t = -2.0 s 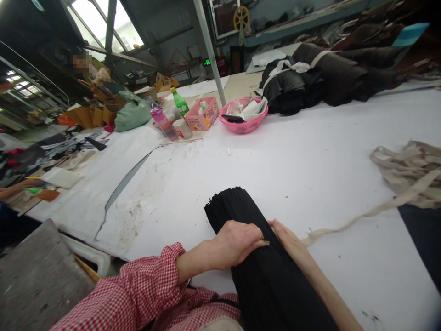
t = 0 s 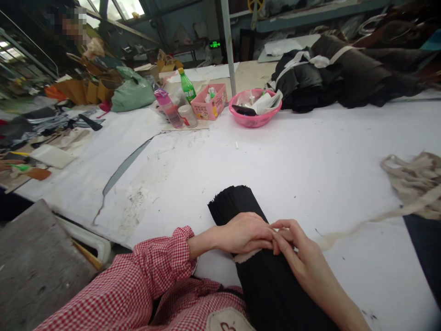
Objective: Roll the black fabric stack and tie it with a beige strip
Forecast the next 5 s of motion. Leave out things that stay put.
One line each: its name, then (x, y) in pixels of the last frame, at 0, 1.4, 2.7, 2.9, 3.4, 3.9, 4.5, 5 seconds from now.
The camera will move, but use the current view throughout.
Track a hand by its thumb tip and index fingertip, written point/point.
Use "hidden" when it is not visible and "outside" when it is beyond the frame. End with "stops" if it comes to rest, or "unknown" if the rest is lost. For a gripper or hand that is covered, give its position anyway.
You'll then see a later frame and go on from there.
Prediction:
black fabric stack: (265, 274) (260, 271) (256, 274) (254, 274) (259, 271) (265, 271) (258, 272) (261, 269)
long beige cloth strip: (327, 241) (286, 233) (278, 235) (277, 234) (301, 227) (308, 227) (288, 250) (295, 237)
left hand: (276, 249)/(273, 250) (280, 247)/(276, 248) (278, 253)/(269, 253) (276, 254)/(269, 255) (274, 257)/(267, 255) (270, 257)/(278, 258) (273, 254)/(271, 257) (274, 258)/(275, 255)
right hand: (277, 235)/(274, 231) (275, 264)/(274, 264) (267, 246)/(273, 261) (279, 238)/(282, 251) (283, 236)/(286, 250) (288, 242)/(286, 250) (273, 248)/(269, 230) (298, 236)/(301, 235)

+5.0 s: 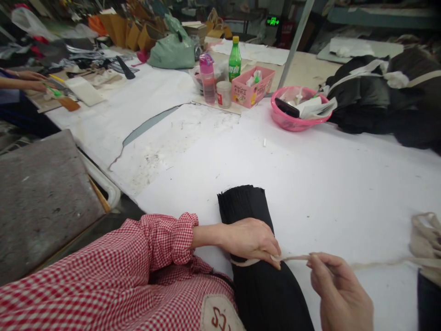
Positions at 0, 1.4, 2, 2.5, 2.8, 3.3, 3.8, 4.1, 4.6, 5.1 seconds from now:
black fabric stack: (260, 274) (264, 276) (258, 273) (258, 274) (258, 273) (252, 265) (268, 242) (264, 250) (258, 253) (256, 254)
long beige cloth strip: (307, 258) hidden (368, 291) stops
left hand: (279, 270)/(279, 267) (249, 296)/(278, 269) (245, 303)/(272, 270) (246, 299)/(275, 267) (253, 289)/(280, 268) (237, 258)/(270, 249) (254, 232)/(272, 211) (261, 225)/(267, 216) (253, 229)/(262, 222) (248, 233)/(258, 227)

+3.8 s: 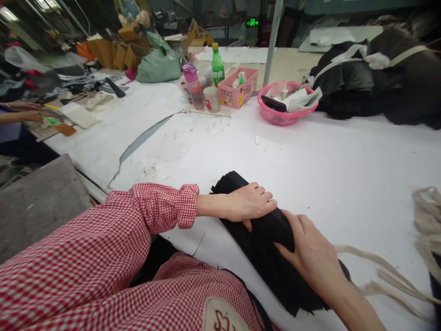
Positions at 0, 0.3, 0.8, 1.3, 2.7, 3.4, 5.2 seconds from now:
black fabric stack: (269, 239) (265, 247) (260, 250) (258, 251) (266, 231) (263, 233) (245, 247)
long beige cloth strip: (382, 274) (382, 274) (382, 274) (382, 274) (382, 274) (382, 274) (388, 234)
left hand: (255, 230)/(270, 207) (259, 222)/(265, 213) (252, 228)/(260, 220) (248, 232)/(257, 224) (244, 240)/(254, 211) (241, 234)/(273, 210) (234, 258)/(258, 227)
right hand: (280, 241)/(282, 216) (268, 249)/(273, 220) (269, 239)/(269, 222) (268, 244)/(267, 222) (271, 226)/(259, 202) (253, 243)/(247, 220) (333, 181)/(322, 185)

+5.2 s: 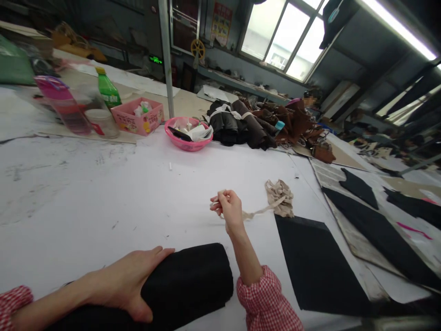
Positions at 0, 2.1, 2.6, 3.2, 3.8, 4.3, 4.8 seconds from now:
black fabric stack: (162, 290) (150, 296) (154, 262) (158, 258) (155, 261) (152, 264) (157, 258)
long beige cloth strip: (247, 215) (212, 229) (212, 229) (212, 229) (206, 258) (175, 248) (126, 204)
left hand: (147, 316)/(176, 255) (133, 316)/(171, 260) (156, 266)/(174, 228) (170, 245)/(173, 222) (172, 246)/(172, 224) (172, 247)/(174, 228) (174, 247)/(167, 227)

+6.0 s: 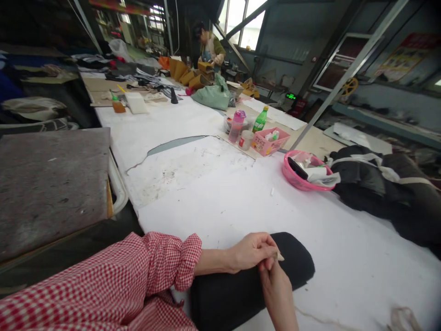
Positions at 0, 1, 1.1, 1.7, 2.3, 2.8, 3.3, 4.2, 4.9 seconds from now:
long beige cloth strip: (278, 257) (315, 290) (317, 295) (298, 308) (283, 326) (284, 327) (289, 325) (286, 319) (305, 309)
left hand: (282, 252)/(278, 255) (283, 293)/(282, 302) (284, 291)/(284, 302) (283, 293)/(283, 303) (266, 296)/(277, 308) (281, 306)/(275, 299) (280, 302)/(271, 295) (275, 291)/(268, 290) (302, 262)/(291, 293)
right hand: (263, 260)/(259, 262) (322, 281)/(363, 275) (330, 300)/(381, 303) (279, 314)/(281, 306) (292, 316)/(288, 300) (277, 300)/(274, 293) (290, 312)/(291, 295) (277, 322)/outside (323, 327)/outside

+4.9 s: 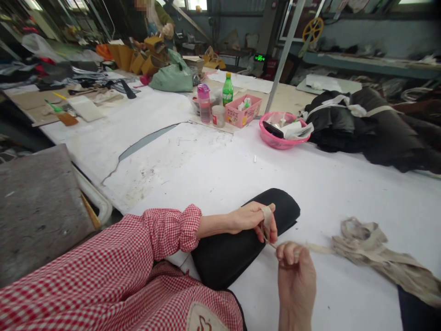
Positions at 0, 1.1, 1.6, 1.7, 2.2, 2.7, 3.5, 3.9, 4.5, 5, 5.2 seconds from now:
long beige cloth strip: (270, 234) (273, 235) (320, 281) (333, 261) (285, 271) (284, 269) (295, 275) (285, 265) (308, 272) (290, 262) (295, 266)
left hand: (277, 205)/(273, 232) (296, 212)/(289, 224) (326, 289)/(338, 296) (306, 299)/(340, 327) (271, 249)/(269, 248) (276, 255)/(272, 252) (272, 251)/(272, 252) (270, 259)/(265, 257) (281, 258)/(269, 254) (278, 252)/(272, 255) (274, 250)/(271, 254)
right hand: (302, 248)/(293, 264) (275, 237)/(272, 253) (270, 241)/(269, 248) (274, 243)/(271, 250) (282, 247)/(270, 258) (278, 252)/(270, 263) (310, 277)/(294, 277) (310, 266)/(295, 266) (340, 305)/(326, 310) (307, 276)/(311, 260) (276, 257)/(275, 246)

